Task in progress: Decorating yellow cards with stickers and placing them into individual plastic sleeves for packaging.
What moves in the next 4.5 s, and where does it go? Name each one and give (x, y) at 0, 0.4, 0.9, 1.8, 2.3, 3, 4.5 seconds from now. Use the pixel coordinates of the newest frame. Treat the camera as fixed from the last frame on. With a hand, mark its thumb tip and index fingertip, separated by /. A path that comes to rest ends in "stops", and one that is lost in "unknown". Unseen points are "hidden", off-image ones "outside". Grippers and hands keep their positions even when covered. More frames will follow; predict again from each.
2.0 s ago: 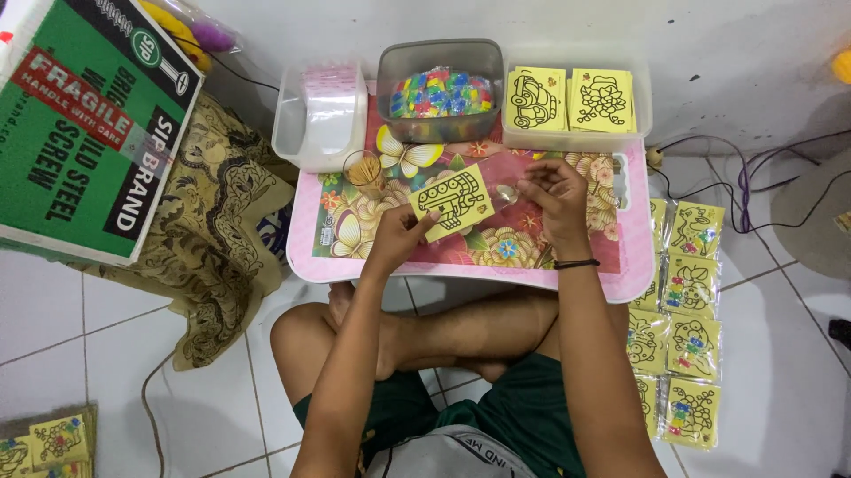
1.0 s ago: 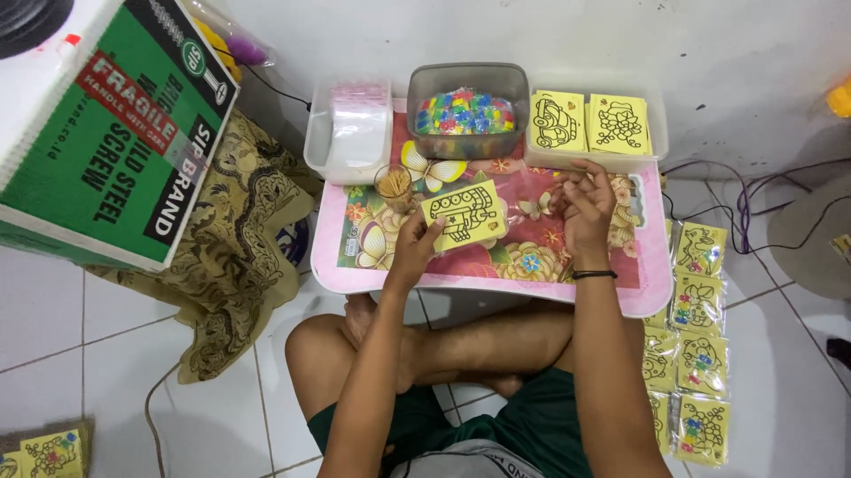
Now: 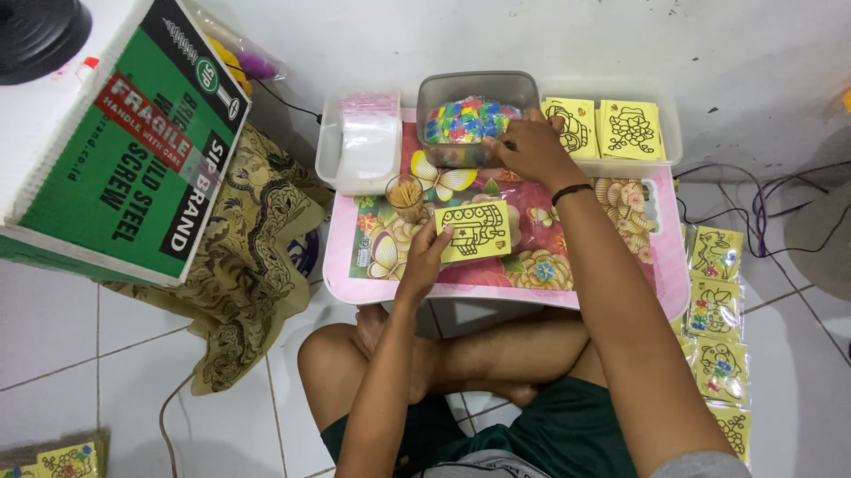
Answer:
small packet of colorful pieces: hidden (511, 136) (566, 147) (543, 224) (500, 227) (485, 235) (484, 230)
left hand: (445, 229)/(453, 218) (447, 230)/(455, 221) (447, 228)/(455, 220) (449, 228)/(457, 226) (453, 230)/(463, 230) (471, 237)/(465, 231) (465, 235)/(463, 232)
right hand: (492, 143)/(502, 156) (499, 156)/(500, 144) (564, 130)/(563, 124) (541, 225)/(543, 217) (511, 219)/(531, 208) (500, 234)/(504, 231) (504, 239)/(511, 239)

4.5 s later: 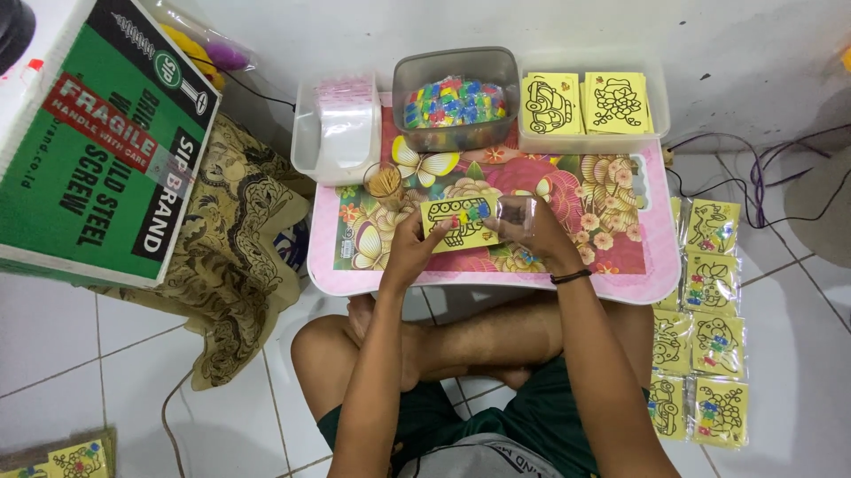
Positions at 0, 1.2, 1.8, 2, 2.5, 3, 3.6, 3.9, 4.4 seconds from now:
clear plastic sleeve: (480, 220) (481, 223) (486, 234) (486, 233) (484, 232) (472, 214) (483, 205) (479, 206) (459, 228)
small packet of colorful pieces: (467, 216) (468, 221) (464, 226) (461, 224) (456, 222) (441, 210) hidden hidden hidden
left hand: (447, 224)/(446, 220) (447, 223)/(451, 219) (448, 231)/(450, 230) (451, 233)/(451, 232) (450, 229)/(450, 230) (435, 218)/(438, 217) (434, 229)/(439, 215) (434, 236)/(443, 216) (433, 229)/(441, 218)
right hand: (488, 225)/(496, 224) (483, 241)/(488, 228) (479, 228)/(481, 209) (475, 226)/(480, 210) (478, 221)/(487, 209) (545, 175)/(549, 170) (388, 201)/(371, 182) (391, 197)/(374, 189) (398, 191)/(396, 190)

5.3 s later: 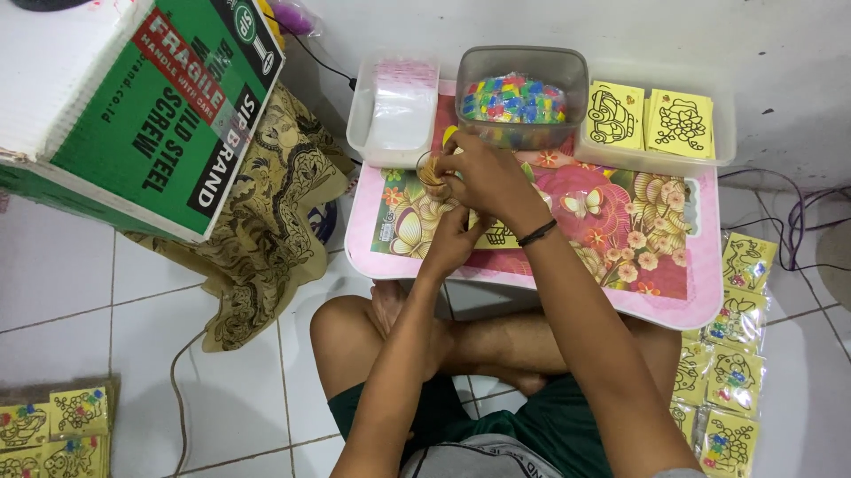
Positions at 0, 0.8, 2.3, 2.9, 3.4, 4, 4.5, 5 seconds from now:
yellow card with tank drawing: (499, 226) (503, 220) (505, 221) (501, 221) (502, 222) (519, 217) (523, 244) (524, 246)
clear plastic sleeve: (507, 230) (522, 218) (525, 221) (522, 221) (522, 223) (532, 208) (528, 230) (525, 240)
small packet of colorful pieces: hidden (495, 207) (496, 210) (492, 210) (494, 210) (512, 222) (523, 253) (523, 256)
wooden toothpick: (436, 169) (627, 175) (545, 221) hidden hidden hidden hidden hidden
left hand: (489, 225)/(489, 224) (490, 215)/(490, 214) (496, 219)/(490, 212) (503, 231)/(489, 209) (502, 230)/(489, 209) (495, 220)/(493, 217) (498, 230)/(491, 189) (500, 234)/(499, 198)
right hand: (449, 181)/(444, 180) (628, 172)/(630, 177) (536, 236)/(541, 224) (540, 231)/(543, 221) (554, 232)/(530, 229) (568, 211)/(604, 174) (549, 230)/(564, 186) (545, 228)/(548, 210)

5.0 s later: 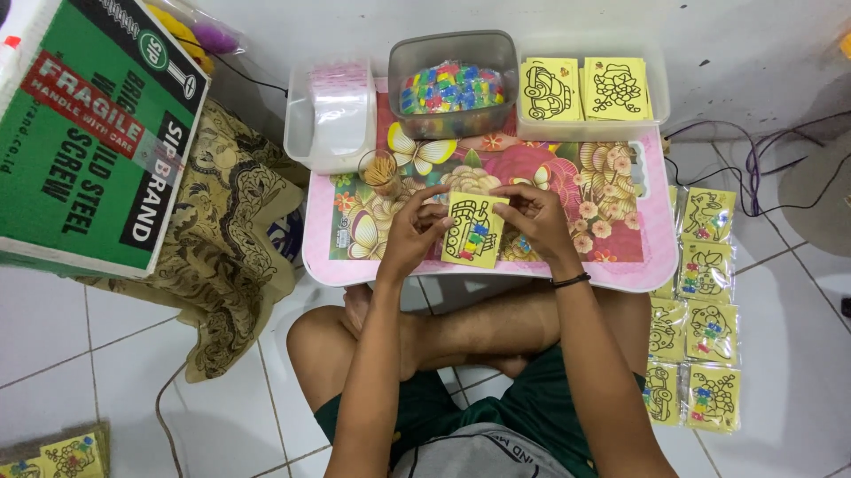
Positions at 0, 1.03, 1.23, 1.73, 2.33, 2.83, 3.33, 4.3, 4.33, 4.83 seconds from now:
yellow card with tank drawing: (475, 230) (476, 234) (474, 237) (478, 235) (479, 226) (571, 225) (760, 327) (669, 333) stops
clear plastic sleeve: (475, 224) (476, 232) (474, 236) (478, 235) (479, 226) (571, 225) (760, 327) (669, 333) stops
small packet of colorful pieces: (475, 240) (478, 243) (477, 248) (483, 244) (484, 234) (571, 235) (753, 337) hidden hidden hidden
left hand: (451, 222)/(443, 186) (448, 219)/(449, 195) (440, 219)/(447, 203) (437, 208)/(448, 214) (445, 209)/(446, 211) (442, 209)/(449, 211) (450, 211)/(456, 214) stops
right hand: (490, 209)/(492, 191) (494, 210)/(493, 202) (493, 210)/(491, 202) (497, 205)/(498, 203) (501, 208)/(504, 186) (596, 214)/(598, 206) (794, 337)/(801, 321) (646, 338)/(670, 317) stops

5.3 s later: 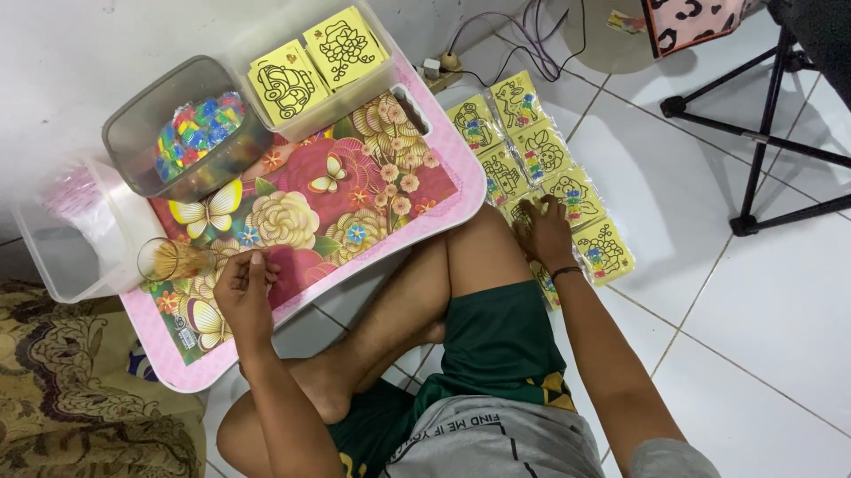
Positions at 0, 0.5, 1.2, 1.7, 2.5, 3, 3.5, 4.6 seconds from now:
clear plastic sleeve: hidden hidden hidden hidden (74, 229) (48, 236) (89, 188) (258, 266)
left hand: (257, 254)/(269, 253) (257, 255)/(267, 254) (253, 253)/(265, 252) (257, 259)/(267, 257) (239, 262)/(244, 269) (238, 259)/(245, 263) (203, 261)/(221, 239) (239, 257)/(251, 257)
right hand: (519, 223)/(524, 204) (514, 220)/(522, 200) (540, 142)/(535, 128) (306, 116)/(291, 105) (97, 247)/(117, 232) (68, 240)/(70, 236) (133, 202)/(125, 194) (264, 257)/(249, 235)

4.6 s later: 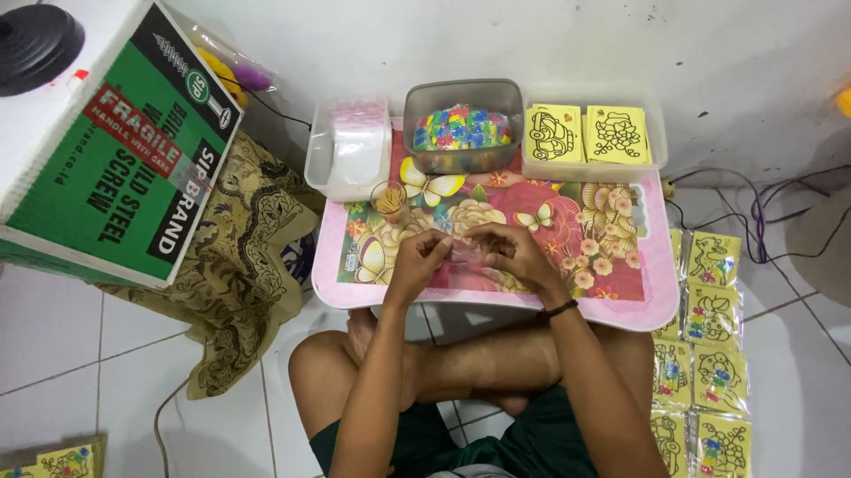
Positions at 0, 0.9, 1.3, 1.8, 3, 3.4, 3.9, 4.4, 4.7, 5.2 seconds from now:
yellow card with grapes drawing: (617, 134) (617, 134) (617, 134) (617, 134) (616, 136) (625, 115) (546, 174) (511, 202) (505, 214) (487, 240)
left hand: (449, 241)/(455, 247) (458, 244)/(457, 245) (461, 249)/(458, 256) (465, 249)/(462, 255) (468, 249)/(462, 255) (461, 249)/(458, 258) (463, 248)/(457, 253) (463, 255)/(456, 258) stops
right hand: (480, 259)/(466, 231) (478, 235)/(480, 230) (480, 234)/(478, 239) (493, 222)/(493, 252) (603, 159)/(604, 140) (645, 101)/(640, 103) (571, 192)/(574, 181) (537, 213)/(550, 186) (533, 214)/(541, 192) (515, 228)/(515, 210)

